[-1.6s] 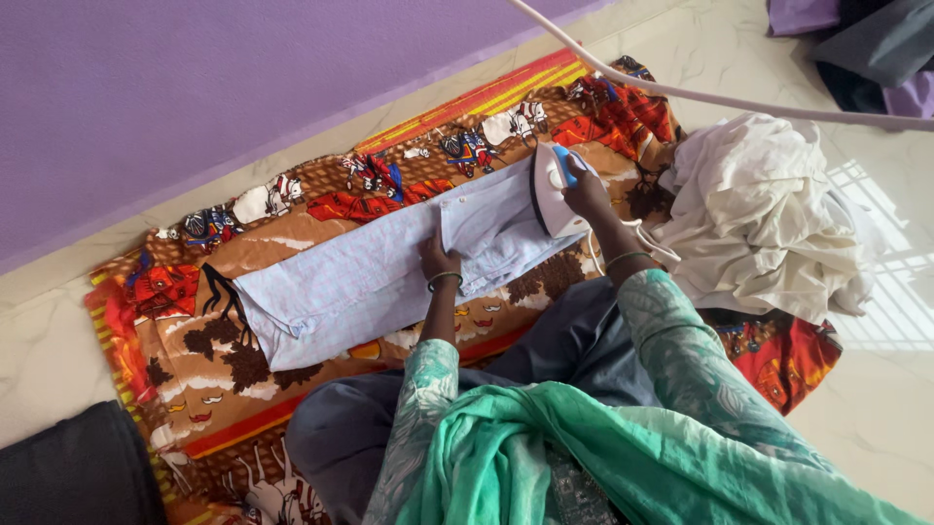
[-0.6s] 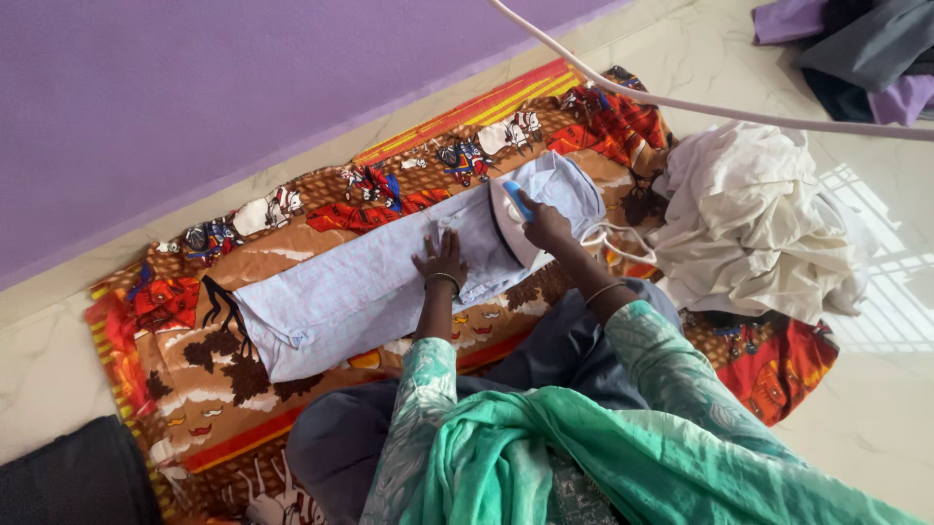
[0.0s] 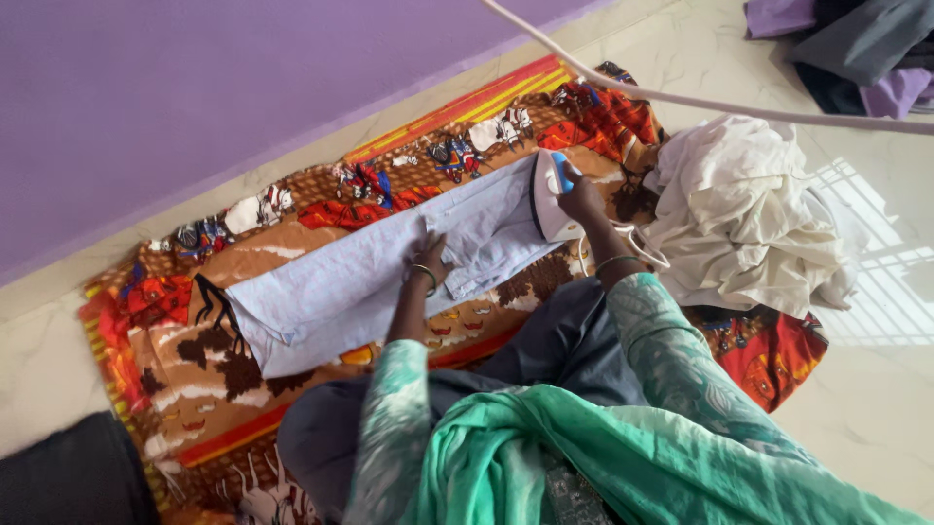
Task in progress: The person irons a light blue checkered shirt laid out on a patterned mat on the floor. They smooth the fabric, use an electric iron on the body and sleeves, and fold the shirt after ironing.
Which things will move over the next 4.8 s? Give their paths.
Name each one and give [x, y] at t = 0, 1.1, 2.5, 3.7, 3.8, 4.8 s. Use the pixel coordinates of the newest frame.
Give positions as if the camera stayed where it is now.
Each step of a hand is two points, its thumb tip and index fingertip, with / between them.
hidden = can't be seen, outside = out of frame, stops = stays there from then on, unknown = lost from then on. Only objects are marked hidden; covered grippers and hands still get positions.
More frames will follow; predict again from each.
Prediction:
white and blue electric iron: [556, 195] [428, 293] [282, 333] [249, 334] [245, 332] [319, 341]
left hand: [455, 263]/[443, 228] [288, 335]/[270, 334] [199, 429]/[197, 424] [197, 439]/[199, 427] [198, 443]/[201, 431] [195, 412]/[208, 396]
right hand: [560, 194]/[567, 156] [450, 286]/[430, 256] [290, 359]/[284, 296] [246, 354]/[242, 295] [243, 353]/[236, 292] [343, 327]/[309, 314]

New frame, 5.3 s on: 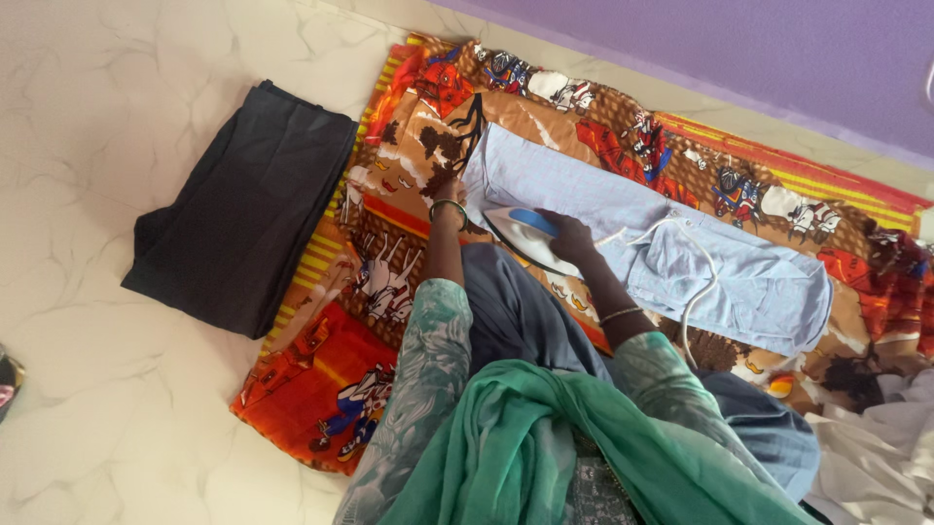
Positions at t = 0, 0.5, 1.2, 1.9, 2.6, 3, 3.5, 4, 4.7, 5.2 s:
white and blue electric iron: [531, 236] [547, 252] [597, 226] [624, 200] [865, 310] [694, 244] [702, 246] [725, 251] [763, 261] [760, 270]
left hand: [457, 165]/[460, 170] [476, 173]/[467, 196] [506, 211]/[514, 190] [507, 218]/[518, 190] [515, 213]/[517, 188] [517, 219]/[521, 184] stops
right hand: [554, 243]/[537, 212] [569, 262]/[555, 221] [588, 250]/[619, 203] [620, 215]/[661, 171] [845, 335]/[913, 308] [686, 252]/[735, 221] [701, 250]/[747, 215] [723, 258]/[768, 224] [757, 266]/[807, 237] [753, 281]/[803, 248]

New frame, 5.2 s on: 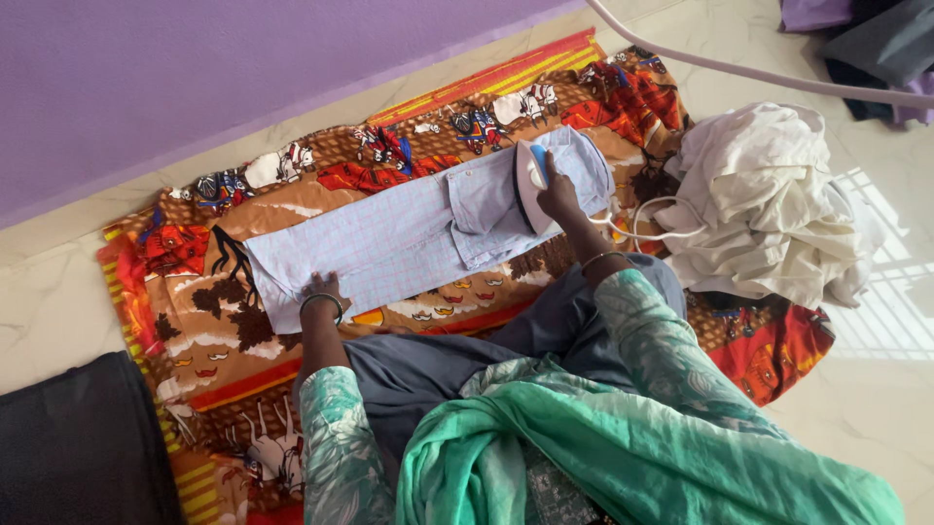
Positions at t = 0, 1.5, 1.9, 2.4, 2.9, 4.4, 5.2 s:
white and blue electric iron: [536, 185] [670, 129] [659, 126] [648, 155] stops
light blue checkered shirt: [429, 233] [429, 233] [429, 233] [429, 233] [429, 233] [429, 233] [457, 237]
left hand: [357, 300]/[333, 266] [351, 307]/[324, 268] [348, 308]/[324, 275] [265, 314]/[260, 320] [305, 309]/[258, 319] [302, 304]/[285, 289] [371, 232]/[352, 202]
right hand: [545, 191]/[551, 144] [631, 154]/[646, 138] [634, 156]/[648, 133] [588, 227]/[607, 209] [578, 238]/[587, 215] [575, 240]/[584, 216] [554, 236]/[563, 211]

